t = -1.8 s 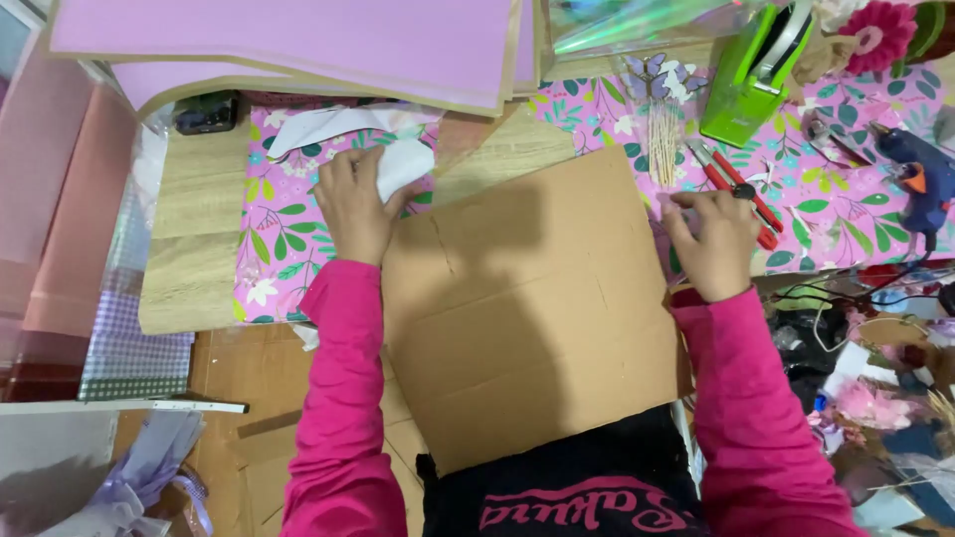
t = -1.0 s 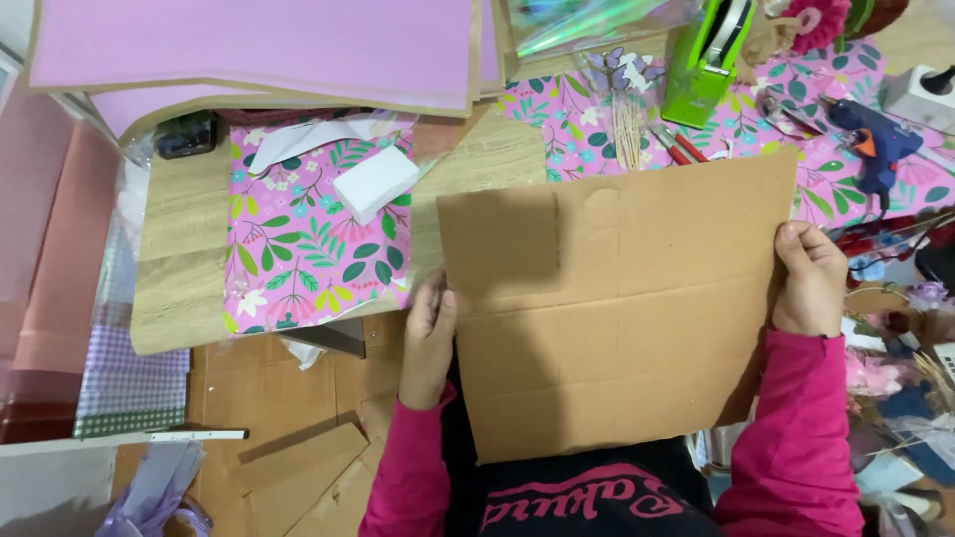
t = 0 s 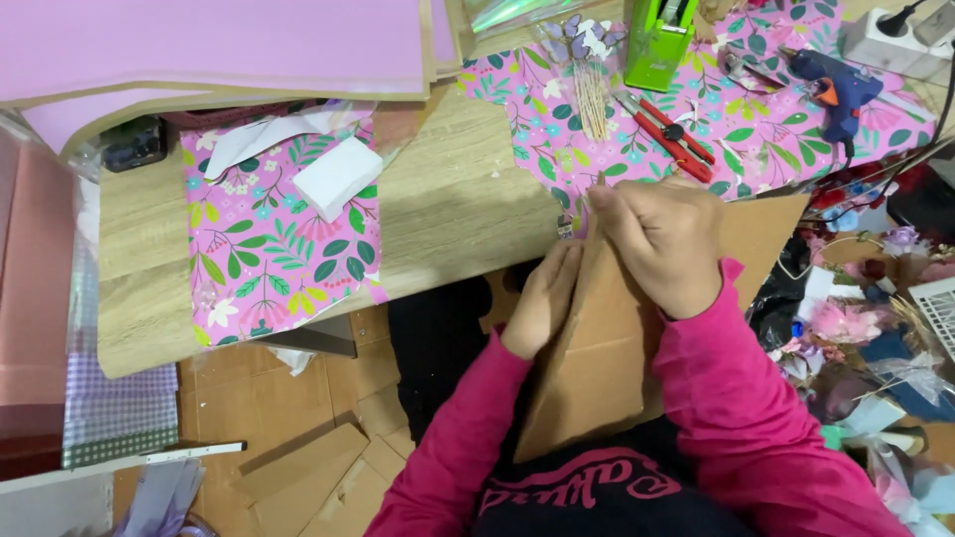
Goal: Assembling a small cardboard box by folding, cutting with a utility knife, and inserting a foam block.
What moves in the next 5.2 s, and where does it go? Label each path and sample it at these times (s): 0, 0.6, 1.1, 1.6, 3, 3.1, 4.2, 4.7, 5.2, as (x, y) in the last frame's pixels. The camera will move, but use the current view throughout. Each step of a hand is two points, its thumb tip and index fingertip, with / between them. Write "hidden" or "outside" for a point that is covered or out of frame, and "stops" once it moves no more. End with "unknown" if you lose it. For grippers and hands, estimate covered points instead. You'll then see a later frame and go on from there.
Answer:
brown cardboard sheet: (634, 321) (607, 324) (605, 320) (598, 297) (575, 290) (575, 290) (527, 313) (511, 278) (526, 292)
red utility knife: (668, 134) (668, 134) (668, 134) (668, 134) (668, 134) (668, 134) (663, 114) (555, 216) (560, 227)
left hand: (575, 246)/(596, 243) (591, 192)/(588, 195) (559, 216)/(569, 158) (519, 184)/(532, 170) (594, 187)/(603, 187) (585, 182)/(601, 179) (465, 182)/(456, 202) (477, 158)/(481, 157) (509, 181)/(498, 179)
right hand: (594, 186)/(632, 242) (649, 170)/(673, 224) (570, 162)/(594, 209) (638, 133)/(663, 181) (618, 107)/(630, 186) (616, 103)/(625, 181) (660, 141)/(681, 124) (566, 253)/(565, 195) (570, 270)/(577, 210)

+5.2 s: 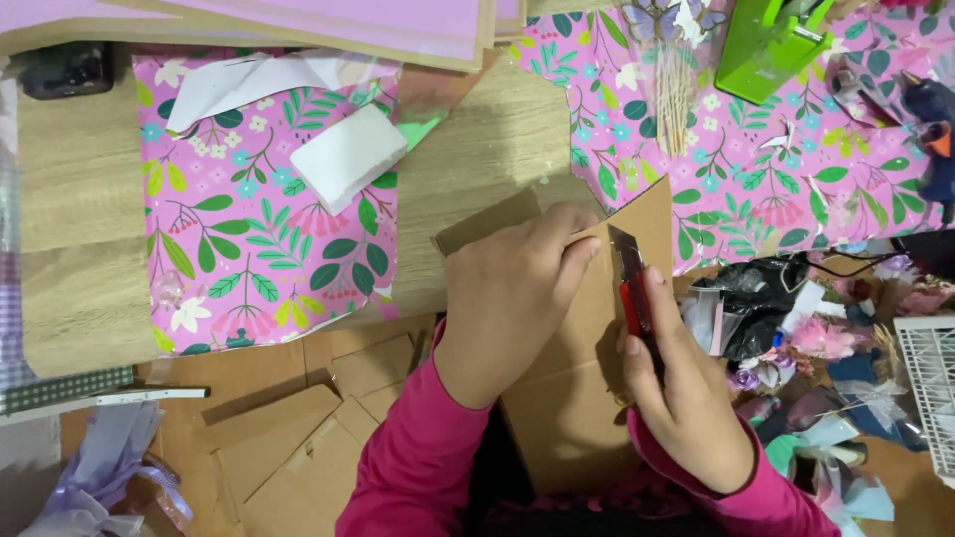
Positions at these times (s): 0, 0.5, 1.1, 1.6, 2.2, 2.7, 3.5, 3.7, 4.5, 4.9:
brown cardboard sheet: (567, 351) (572, 359) (574, 362) (585, 360) (589, 355) stops
red utility knife: (634, 298) (638, 299) (645, 307) (657, 295) (655, 291) (664, 288) (658, 288) (658, 290) (652, 307) (647, 315)
left hand: (588, 240)/(575, 236) (591, 234)/(583, 240) (594, 236)/(584, 241) (601, 236)/(589, 245) (602, 228)/(594, 236) (611, 230)/(598, 235) (611, 226)/(601, 244) (608, 230)/(599, 244) (604, 232)/(601, 239) (598, 232)/(598, 239)
right hand: (634, 349)/(656, 276) (636, 349)/(655, 278) (637, 350)/(652, 273) (660, 340)/(663, 251) (657, 342)/(660, 249) (668, 337)/(668, 243) (667, 344)/(658, 243) (666, 345)/(662, 246) (662, 368)/(654, 272) (657, 381)/(646, 286)

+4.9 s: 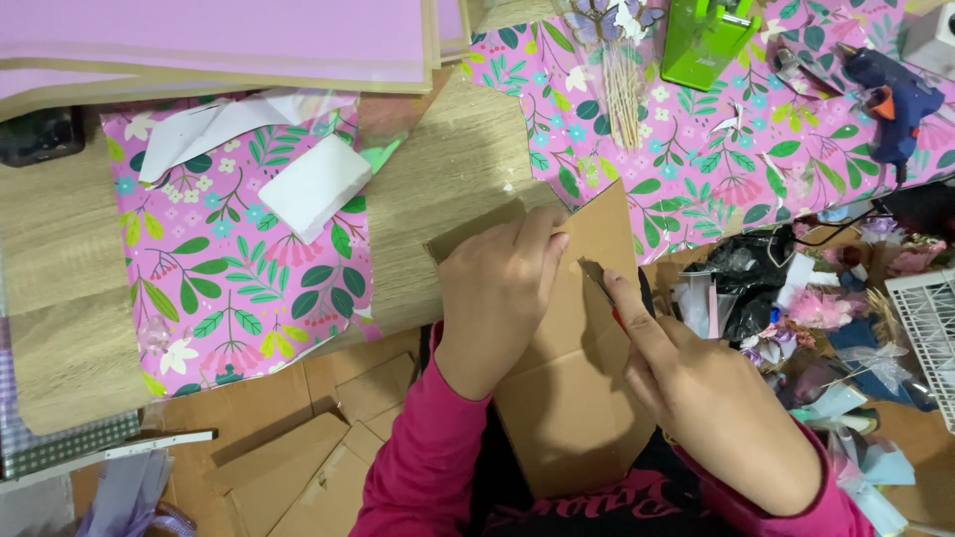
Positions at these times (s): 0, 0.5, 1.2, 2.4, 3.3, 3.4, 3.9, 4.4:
brown cardboard sheet: (564, 346) (565, 350) (587, 346) (568, 362) (569, 380) (577, 384) (585, 391) (570, 384)
red utility knife: (613, 306) (617, 323) (789, 202) (709, 187) stops
left hand: (553, 231)/(554, 239) (555, 232)/(552, 237) (549, 234)/(553, 224) (593, 255)/(599, 237) (536, 272)/(526, 248) (583, 302)/(517, 231) (585, 276)/(545, 254) (547, 253)/(532, 234)
right hand: (634, 369)/(610, 277) (635, 383)/(610, 293) (761, 224)/(821, 169) (621, 239)/(604, 235) (569, 292)/(559, 257) (588, 291)/(593, 247) (628, 222)/(608, 255) (588, 219)/(557, 229)

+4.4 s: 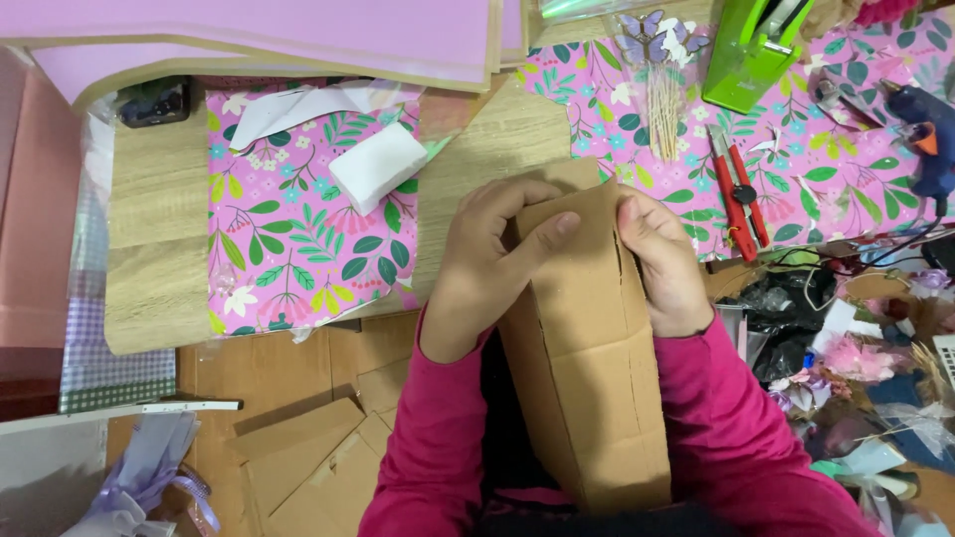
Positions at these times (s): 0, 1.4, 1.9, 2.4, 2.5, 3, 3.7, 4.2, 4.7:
brown cardboard sheet: (589, 343) (563, 332) (550, 333) (536, 269) (515, 238) (498, 250) (479, 259) (467, 245) (468, 245)
red utility knife: (739, 192) (739, 192) (739, 192) (739, 192) (739, 192) (737, 159) (622, 173) (612, 176) (608, 177)
left hand: (582, 212)/(570, 201) (546, 210)/(550, 205) (562, 242)/(473, 131) (408, 221)/(390, 182) (416, 204)/(377, 176) (611, 275)/(578, 190) (605, 247)/(571, 173) (605, 245)/(576, 174) (611, 240)/(578, 166)
right hand: (621, 198)/(591, 207) (579, 193)/(564, 209) (645, 343)/(628, 328) (704, 265)/(689, 252) (662, 241)/(660, 232) (685, 199)/(716, 192) (641, 197)/(617, 160) (628, 205)/(610, 168) (651, 212)/(604, 163)

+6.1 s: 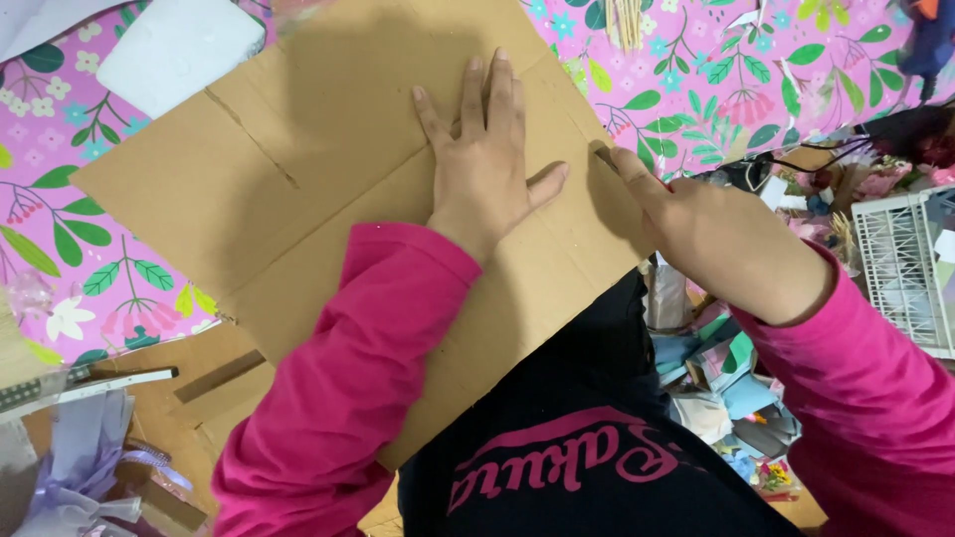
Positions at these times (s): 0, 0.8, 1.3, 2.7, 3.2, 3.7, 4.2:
brown cardboard sheet: (373, 194) (379, 189) (374, 188) (411, 212) (407, 219) (437, 268) (441, 305)
red utility knife: (619, 169) (662, 221) (672, 253) (658, 45) (677, 66) stops
left hand: (563, 162)/(509, 72) (561, 161)/(513, 77) (562, 162)/(511, 73) (566, 192)/(524, 102) (568, 233)/(538, 150) (597, 296)/(558, 202) (591, 327)/(525, 228)
right hand: (689, 212)/(618, 151) (713, 261)/(643, 194) (707, 296)/(659, 232) (652, 70)/(680, 28) (584, 145)/(579, 129) (611, 220)/(602, 185) (584, 283)/(592, 236)

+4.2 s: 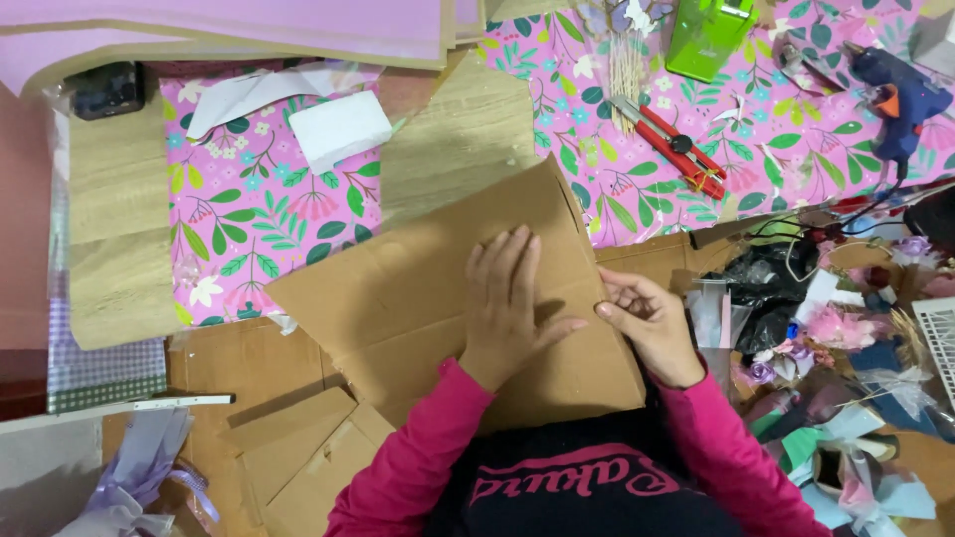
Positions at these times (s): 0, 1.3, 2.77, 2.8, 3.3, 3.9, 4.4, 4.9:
brown cardboard sheet: (470, 310) (494, 294) (486, 281) (486, 282) (484, 290) (484, 289) (476, 278) (462, 284)
narrow cardboard strip: hidden hidden hidden hidden hidden (642, 203) (628, 201) (613, 243)
left hand: (587, 329)/(535, 242) (628, 235)/(642, 227) (604, 202)/(611, 188) (604, 202)/(612, 189) (609, 208)/(614, 192) (600, 201)/(599, 182) (568, 192)/(562, 174) (557, 176)/(530, 168)
right hand: (594, 311)/(602, 273) (660, 218)/(652, 201) (625, 230)/(645, 219) (624, 229)/(646, 218) (637, 218)/(646, 230) (656, 199)/(643, 231) (664, 205)/(641, 232) (593, 207)/(593, 200)

